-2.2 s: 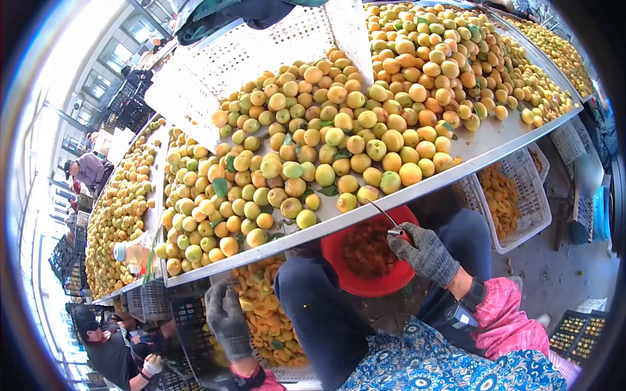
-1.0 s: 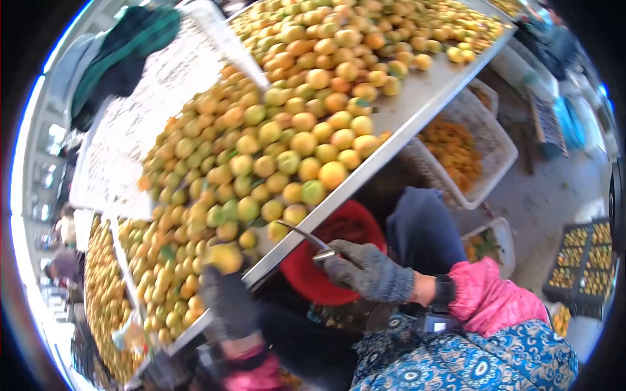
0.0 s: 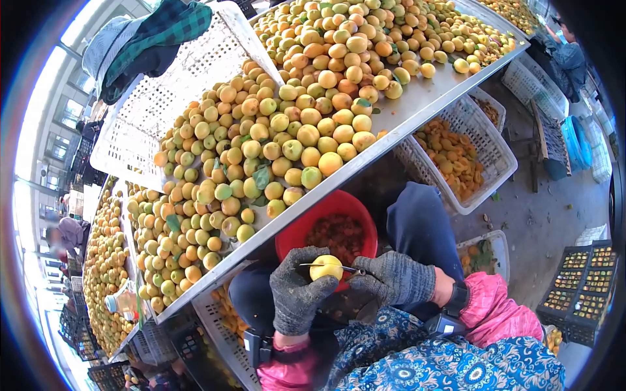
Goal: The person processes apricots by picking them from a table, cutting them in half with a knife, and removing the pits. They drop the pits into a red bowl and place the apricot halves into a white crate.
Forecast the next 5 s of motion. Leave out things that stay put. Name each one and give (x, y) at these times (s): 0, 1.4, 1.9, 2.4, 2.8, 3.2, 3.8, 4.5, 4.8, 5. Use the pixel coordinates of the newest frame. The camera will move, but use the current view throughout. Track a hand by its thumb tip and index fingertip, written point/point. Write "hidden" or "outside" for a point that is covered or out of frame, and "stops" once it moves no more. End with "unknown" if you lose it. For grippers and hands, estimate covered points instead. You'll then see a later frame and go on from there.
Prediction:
curved knife with red handle: (350, 269) hidden (296, 287) (299, 256) (308, 231) (322, 284) (328, 261) (314, 288) (328, 268) (345, 230)
yellow apricot: (326, 269) (304, 279) (303, 288) (300, 267) (294, 264) (308, 301) (314, 280) (287, 301) (302, 297) (317, 288)
left hand: (334, 277)/(320, 253) (314, 281)/(298, 272) (314, 290)/(306, 280) (306, 287)/(294, 272) (281, 281)/(288, 277) (270, 308)/(293, 307) (286, 293)/(290, 281) (277, 302)/(281, 286) (269, 296)/(289, 277) (285, 281)/(310, 265)
right hand: (354, 287)/(355, 274) (324, 292)/(309, 262) (316, 299)/(297, 278) (311, 269)/(304, 252) (329, 251)/(312, 246) (328, 299)/(309, 282) (339, 281)/(327, 270) (325, 313)/(320, 310) (320, 291)/(325, 292) (327, 246)/(326, 255)

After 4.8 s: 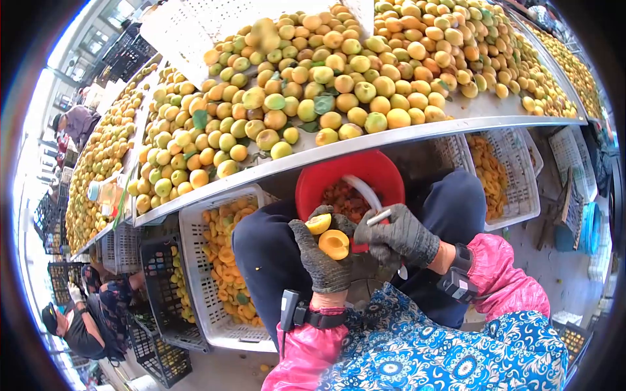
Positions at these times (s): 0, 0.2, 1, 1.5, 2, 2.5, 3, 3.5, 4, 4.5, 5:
curved knife with red handle: (378, 212) (418, 176) (443, 149) (410, 150) (395, 126) (375, 124) (362, 122) (357, 142) (356, 143) (366, 167) (390, 179)
yellow apricot: (329, 238) (350, 233) (404, 243) (384, 254) (341, 196) hidden hidden hidden hidden hidden hidden
yellow-green apricot: (228, 169) (228, 169) (228, 169) (228, 169) (228, 169) (228, 169) (230, 169) (236, 166) (242, 140) (338, 147) (370, 169)
left hand: (292, 223)/(323, 210) (317, 213)/(350, 205) (399, 222)/(408, 220) (376, 226)/(394, 230) (306, 167)/(344, 169) (205, 211)/(197, 204) (235, 166)/(217, 172) (234, 161)/(220, 170) (243, 134)/(245, 142) (333, 149)/(342, 140) (384, 180)/(367, 155)
right hand: (360, 235)/(361, 239) (395, 185)/(386, 195) (420, 145)/(410, 152) (394, 143)/(386, 157) (368, 126)/(360, 132) (350, 128)/(349, 134) (353, 128)/(352, 133) (352, 150)/(349, 153) (349, 165)/(343, 160) (361, 181)/(357, 155) (394, 200)/(375, 186)

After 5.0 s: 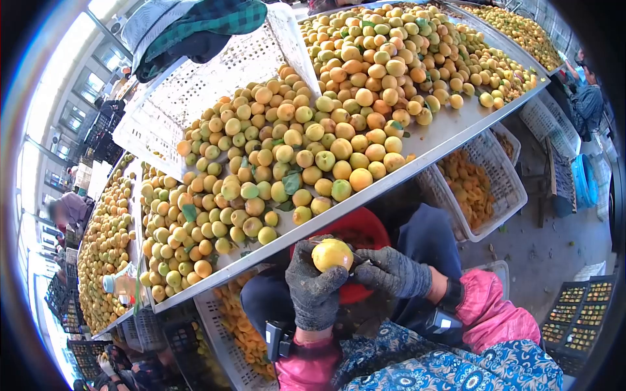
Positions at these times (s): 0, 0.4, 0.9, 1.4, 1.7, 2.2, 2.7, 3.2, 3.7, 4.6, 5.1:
curved knife with red handle: (352, 256) (358, 264) (357, 258) (354, 267) (360, 269) (356, 268) (321, 264) (237, 275) (264, 261) (307, 216) (335, 202)
yellow-green apricot: (332, 256) (335, 269) (337, 253) (336, 261) (343, 263) (342, 265) (313, 307) (293, 331) (314, 327) (337, 290) (345, 271)
left hand: (341, 267)/(328, 242) (346, 288)/(335, 254) (345, 273)/(333, 249) (355, 265)/(337, 254) (360, 267)/(346, 257) (351, 275)/(346, 256) (328, 321)/(326, 293) (301, 328)/(292, 310) (310, 316)/(309, 296) (340, 276)/(332, 261) (329, 251)/(339, 258)
right hand: (358, 275)/(342, 264) (374, 277)/(359, 274) (353, 274)/(358, 257) (357, 283)/(352, 254) (360, 278)/(348, 243) (356, 275)/(343, 246) (311, 280)/(304, 257) (223, 287)/(229, 286) (249, 263)/(250, 270) (291, 227)/(294, 234) (324, 202)/(322, 214)

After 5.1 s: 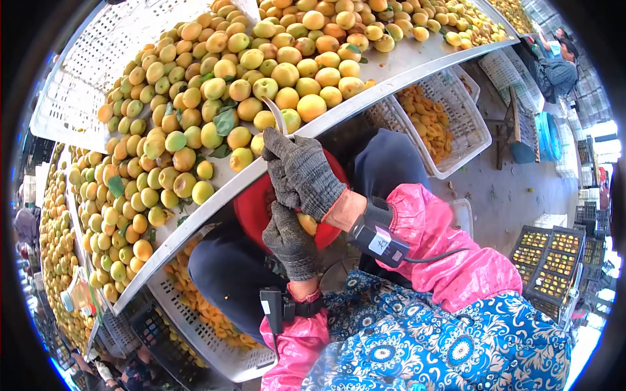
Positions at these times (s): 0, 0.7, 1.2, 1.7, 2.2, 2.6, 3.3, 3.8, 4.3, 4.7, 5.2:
curved knife with red handle: (285, 135) (308, 138) (330, 145) (307, 154) (296, 155) (282, 157) (318, 208) (333, 211) (325, 216) (324, 230) (335, 219)
yellow-green apricot: (306, 224) (302, 215) (299, 254) hidden hidden hidden hidden hidden hidden hidden hidden
pale green-yellow apricot: (117, 271) (117, 271) (117, 271) (117, 271) (122, 260) (142, 217) (279, 206) (299, 201) (297, 227) (305, 234) (305, 214)
left hand: (282, 201)/(296, 208) (274, 218)/(302, 190) (248, 239)/(299, 225) (142, 307)/(135, 302) (123, 254)/(118, 256) (130, 223)/(139, 209) (271, 232)/(276, 182) (302, 219)/(283, 177) (315, 247)/(295, 203) (310, 243)/(307, 204) (329, 219)/(298, 198)
right hand: (269, 136)/(267, 152) (289, 127)/(284, 150) (309, 152)/(302, 155) (290, 164)/(293, 174) (277, 165)/(282, 171) (275, 171)/(275, 184) (311, 232)/(296, 192) (323, 225)/(303, 208) (329, 234)/(329, 217) (335, 244)/(331, 218) (332, 237)/(326, 206)

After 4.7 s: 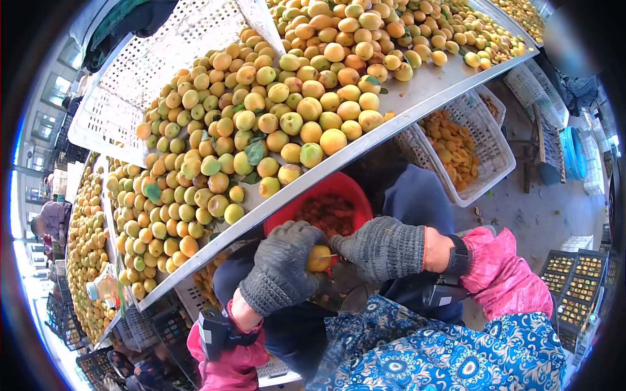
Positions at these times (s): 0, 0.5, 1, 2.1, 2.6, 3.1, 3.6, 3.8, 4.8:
curved knife with red handle: (335, 256) (345, 247) (350, 237) (328, 249) (334, 208) (328, 210) (205, 286) (246, 272) (331, 200)
pale green-yellow apricot: (318, 258) (318, 242) (306, 229) (317, 246) (310, 241) (299, 268) (292, 309) (288, 309) (335, 284)
left hand: (321, 267)/(319, 233) (336, 247)/(312, 228) (328, 237)/(304, 216) (294, 238)/(311, 234) (283, 230)/(302, 222) (261, 255)/(294, 248) (251, 294)/(276, 285) (252, 298)/(277, 296) (341, 272)/(330, 269)
right hand: (343, 269)/(343, 246) (340, 263)/(337, 235) (344, 254)/(346, 236) (312, 264)/(312, 232) (312, 216)/(312, 218) (326, 205)/(298, 233) (185, 311)/(195, 296) (215, 270)/(222, 273) (301, 213)/(297, 210)

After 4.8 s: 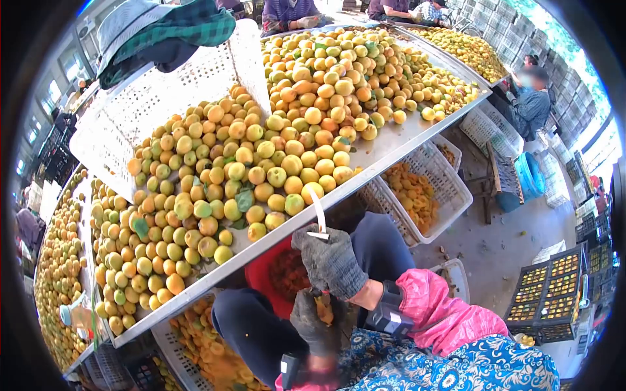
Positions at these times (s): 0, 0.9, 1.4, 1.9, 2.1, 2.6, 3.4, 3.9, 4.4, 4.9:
curved knife with red handle: (321, 231) (305, 242) (324, 230) (288, 266) (300, 252) (316, 272) (305, 269) (306, 254) (302, 275) (331, 279)
pale green-yellow apricot: (324, 308) (323, 299) (317, 296) (320, 301) (321, 303) (305, 291) hidden hidden hidden hidden
orange apricot: (175, 283) (175, 283) (175, 283) (175, 283) (175, 283) (175, 283) (175, 283) (168, 281) (265, 266) (316, 288)
left hand: (329, 295)/(319, 294) (331, 291)/(314, 278) (334, 289)/(311, 278) (317, 301)/(315, 288) (303, 287)/(314, 277) (273, 282)/(301, 270) (169, 305)/(158, 303) (174, 280)/(162, 279) (247, 276)/(258, 256) (324, 299)/(308, 269)
right hand: (298, 241)/(293, 240) (287, 249)/(289, 253) (304, 238)/(298, 238) (281, 276)/(279, 272) (281, 264)/(283, 261) (306, 283)/(302, 270) (307, 284)/(305, 272) (308, 267)/(311, 261) (303, 293)/(295, 285) (336, 296)/(323, 291)

